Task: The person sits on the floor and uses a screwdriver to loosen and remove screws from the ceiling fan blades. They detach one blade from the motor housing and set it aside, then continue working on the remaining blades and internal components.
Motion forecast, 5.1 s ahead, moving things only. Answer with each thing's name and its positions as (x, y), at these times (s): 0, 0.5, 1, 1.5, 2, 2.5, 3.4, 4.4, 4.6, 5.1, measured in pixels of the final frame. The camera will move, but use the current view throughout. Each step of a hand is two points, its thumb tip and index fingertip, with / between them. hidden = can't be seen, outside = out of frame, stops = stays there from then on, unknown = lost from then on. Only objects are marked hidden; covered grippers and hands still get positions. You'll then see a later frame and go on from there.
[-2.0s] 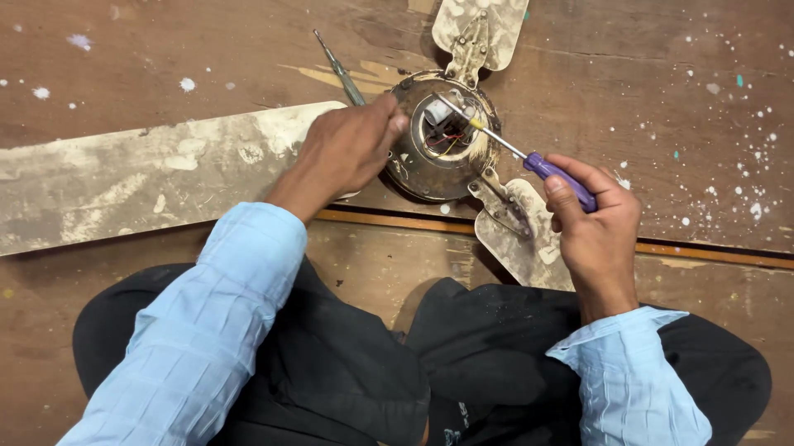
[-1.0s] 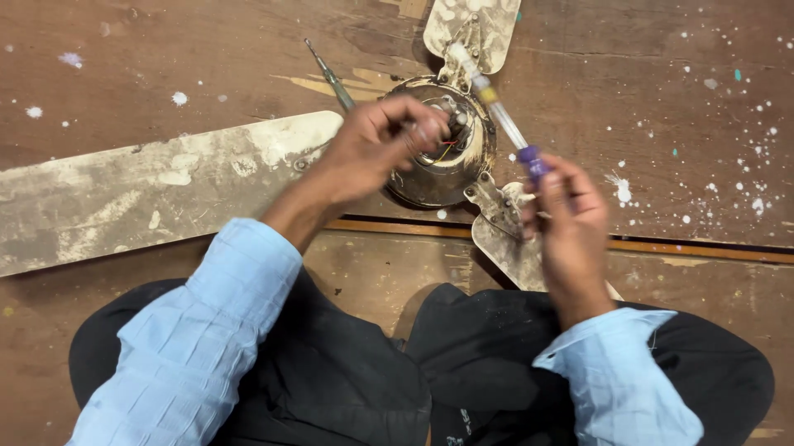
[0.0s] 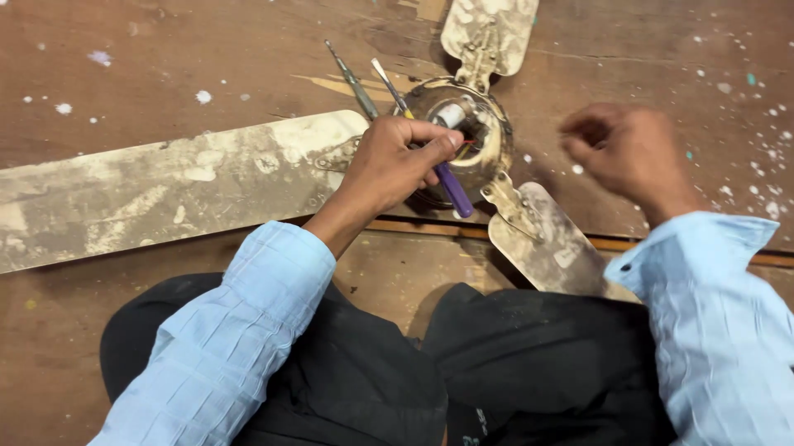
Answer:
purple-handled screwdriver: (428, 151) (427, 140) (423, 135) (508, 186) (513, 193) (475, 194) (428, 131) (393, 115) (397, 114) (421, 109)
small dark screw: (541, 174) (577, 161) (570, 161) stops
left hand: (459, 135)/(456, 147) (458, 121)/(449, 148) (407, 106)/(436, 92) (400, 132)/(406, 131) (358, 214)/(353, 106) (359, 216)/(358, 131) (360, 169)/(364, 133) (361, 167)/(367, 130) (363, 167)/(369, 136) (361, 171)/(368, 129)
right hand: (565, 146)/(567, 132) (572, 149)/(590, 136) (454, 183)/(455, 174) (529, 199)/(521, 201) (534, 207)/(534, 200) (491, 207)/(500, 187) (443, 143)/(452, 104) (372, 56)/(389, 63) (447, 4)/(433, 69) outside/(497, 78)

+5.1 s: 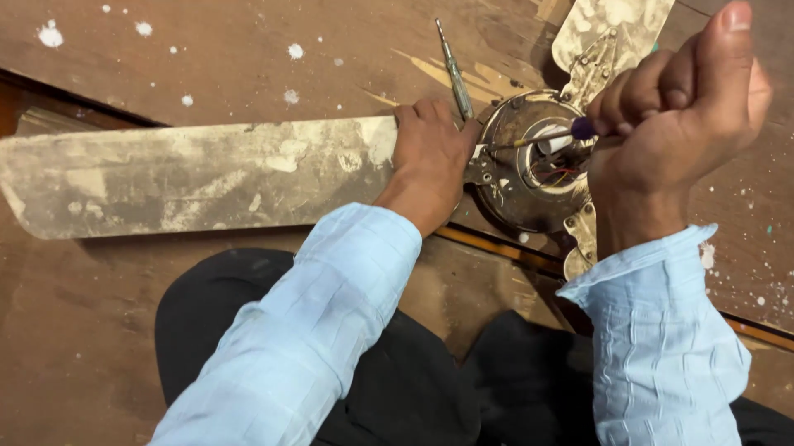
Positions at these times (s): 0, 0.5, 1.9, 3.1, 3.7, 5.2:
purple-handled screwdriver: (574, 130) (530, 128) (539, 142) (552, 134) (541, 143) (560, 153)
left hand: (443, 168)/(460, 125) (446, 171)/(458, 133) (447, 165)/(460, 130) (436, 221)/(460, 140) (445, 167)/(454, 143) (435, 202)/(467, 127)
right hand: (745, 31)/(677, 119) (638, 28)/(615, 130) (684, 46)/(608, 138) (714, 32)/(633, 125) (702, 96)/(610, 150) (652, 76)/(601, 146)

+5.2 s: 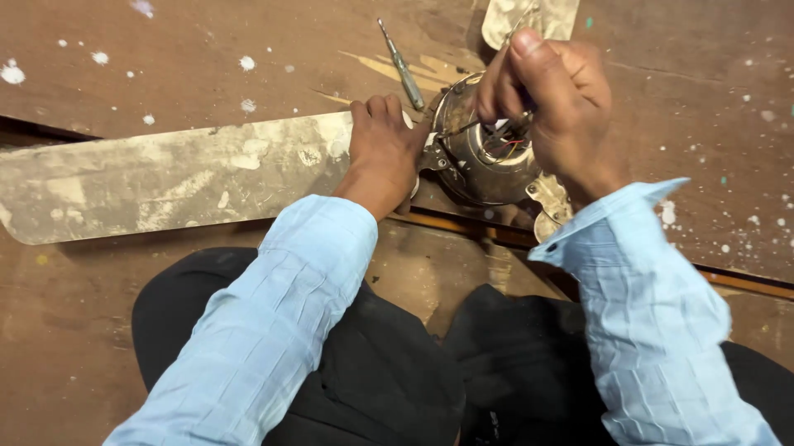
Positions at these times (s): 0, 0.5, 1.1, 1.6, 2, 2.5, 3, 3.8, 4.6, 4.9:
purple-handled screwdriver: (476, 123) (459, 138) (441, 139) (464, 138) (458, 134) (444, 138) (468, 122) (454, 128) (468, 88) (483, 94)
left hand: (398, 193)/(420, 119) (407, 161)/(414, 129) (409, 159)/(413, 131) (408, 165)/(409, 138) (408, 159)/(412, 129) (408, 161)/(412, 136) (407, 160)/(413, 127) (407, 159)/(414, 122) (457, 110)/(448, 112) (471, 124)/(451, 116)
right hand: (534, 42)/(514, 112) (461, 107)/(514, 116) (447, 115)/(499, 123) (490, 130)/(526, 136) (468, 123)/(514, 114) (483, 115)/(501, 121) (504, 103)/(539, 104) (490, 98)/(504, 105) (499, 64)/(513, 35) (483, 158)/(477, 127)

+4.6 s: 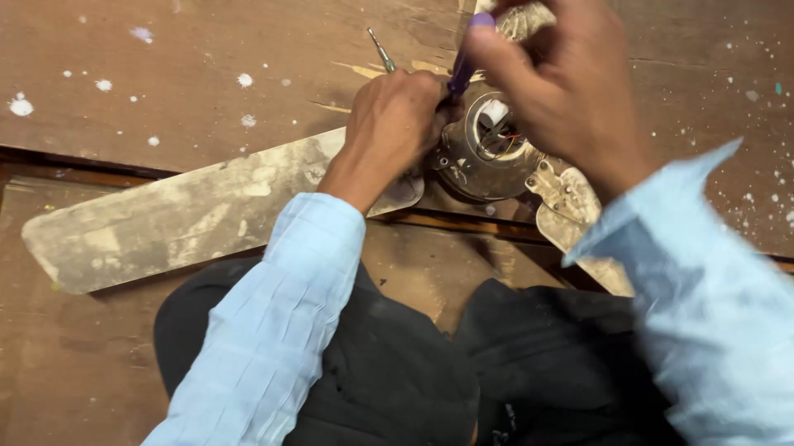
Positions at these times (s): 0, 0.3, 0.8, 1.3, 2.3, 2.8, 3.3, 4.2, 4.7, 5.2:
purple-handled screwdriver: (458, 82) (474, 87) (485, 91) (518, 68) (492, 74) (469, 70) (458, 89) (489, 94) (481, 96) (487, 74)
left hand: (449, 106)/(441, 109) (465, 118)/(444, 112) (483, 125)/(463, 108) (513, 79)/(539, 48) (495, 92)/(479, 44) (488, 85)/(498, 41) (511, 105)/(452, 68) (499, 115)/(475, 81) (504, 116)/(474, 69) (480, 96)/(508, 38)
right hand: (485, 54)/(496, 24) (480, 150)/(470, 120) (450, 139)/(458, 132) (442, 138)/(454, 132) (450, 118)/(458, 119) (451, 131)/(457, 124) (443, 125)/(459, 122) (457, 181)/(465, 165) (439, 155)/(451, 143) (443, 148)/(448, 140)

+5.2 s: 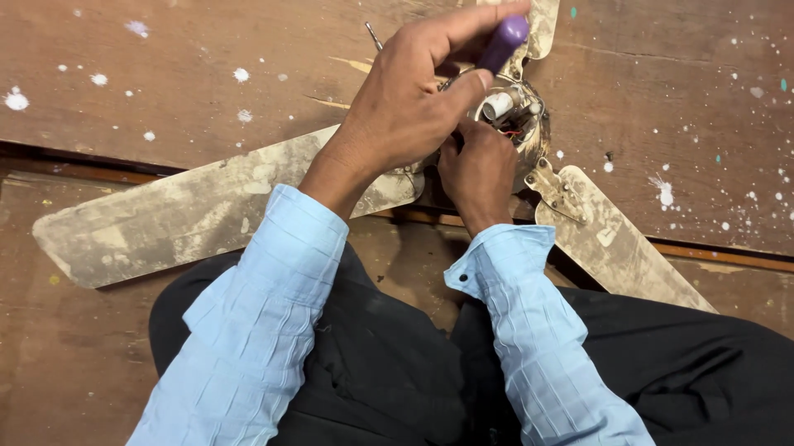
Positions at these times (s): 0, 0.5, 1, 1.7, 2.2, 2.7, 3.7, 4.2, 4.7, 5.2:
purple-handled screwdriver: (494, 57) (503, 73) (509, 67) (504, 67) (495, 86) (481, 96) (483, 98) (506, 96) (501, 66) (504, 68)
left hand: (486, 81)/(518, 17) (508, 85)/(507, 43) (485, 80)/(536, 18) (502, 82)/(533, 33) (509, 107)/(518, 56) (517, 132)/(504, 54) (509, 126)/(480, 83) (488, 102)/(528, 69) (492, 83)/(519, 45) (490, 85)/(508, 44)
right hand: (447, 138)/(453, 129) (441, 132)/(457, 137) (446, 124)/(453, 130) (435, 126)/(453, 131) (431, 133)/(453, 132) (442, 131)/(458, 134) (445, 133)/(462, 123) (439, 131)/(458, 132) (450, 139)/(454, 125) (445, 129)/(460, 128)

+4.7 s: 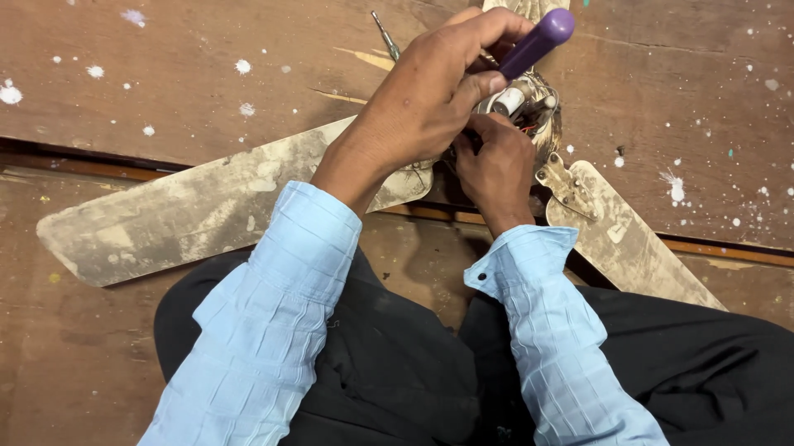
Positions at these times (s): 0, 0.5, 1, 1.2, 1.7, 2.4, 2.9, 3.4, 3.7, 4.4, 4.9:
purple-handled screwdriver: (515, 62) (518, 64) (505, 86) (513, 79) (519, 93) (509, 93) (502, 82) (497, 93) (491, 86) (515, 78) (522, 84)
left hand: (504, 79)/(534, 41) (502, 81)/(523, 40) (515, 109)/(539, 22) (501, 93)/(552, 33) (503, 101)/(535, 66) (521, 116)/(502, 77) (518, 108)/(526, 53) (497, 109)/(504, 77) (500, 112)/(481, 72) (513, 100)/(536, 43) (506, 109)/(524, 75)
right hand: (457, 135)/(462, 121) (452, 125)/(468, 124) (451, 125)/(464, 132) (452, 124)/(466, 124) (448, 129)/(471, 135) (441, 129)/(462, 127) (450, 128)/(466, 136) (457, 139)/(471, 126) (489, 138)/(486, 132) (467, 125)/(488, 126) (495, 121)/(498, 108)

